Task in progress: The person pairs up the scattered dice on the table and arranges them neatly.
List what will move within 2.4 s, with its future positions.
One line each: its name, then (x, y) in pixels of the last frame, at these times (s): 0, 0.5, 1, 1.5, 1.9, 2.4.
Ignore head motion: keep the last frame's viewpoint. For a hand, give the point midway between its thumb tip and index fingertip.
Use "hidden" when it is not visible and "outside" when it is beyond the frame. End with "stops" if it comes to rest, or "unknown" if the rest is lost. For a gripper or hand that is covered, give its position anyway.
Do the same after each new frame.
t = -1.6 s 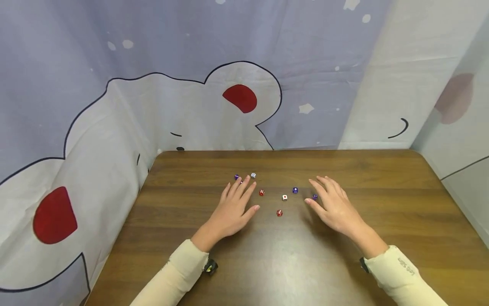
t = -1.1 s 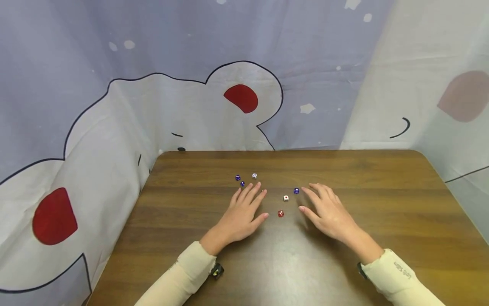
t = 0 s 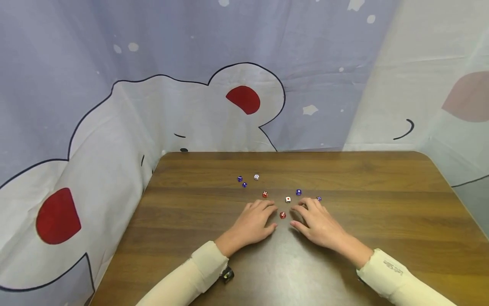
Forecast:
red die: (283, 215) (283, 215) (283, 215) (284, 218) (285, 220) (286, 228)
left hand: (274, 214) (277, 216) (279, 216) (279, 217) (279, 220) (281, 228)
right hand: (288, 214) (286, 217) (282, 216) (281, 217) (282, 220) (283, 227)

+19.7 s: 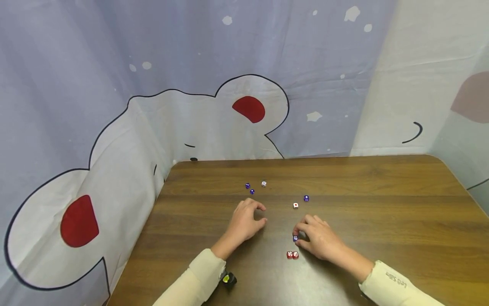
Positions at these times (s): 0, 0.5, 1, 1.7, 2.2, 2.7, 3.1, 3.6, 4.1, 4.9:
blue die: (252, 191) (252, 191) (252, 191) (252, 192) (253, 193) (253, 196) (253, 197) (257, 202) (262, 210) (272, 222)

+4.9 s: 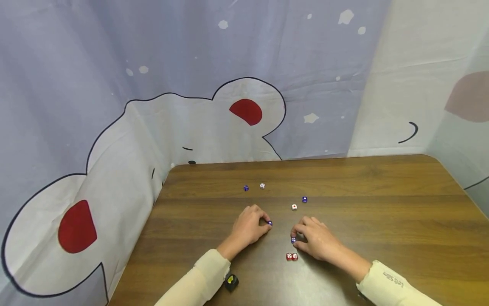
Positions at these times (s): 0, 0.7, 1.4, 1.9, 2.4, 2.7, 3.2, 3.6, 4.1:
blue die: (270, 224) (276, 234) (282, 240) (286, 242) stops
left hand: (267, 223) (272, 233) (279, 240) (282, 241) (284, 242) (284, 242) (267, 212) (250, 191) (245, 187)

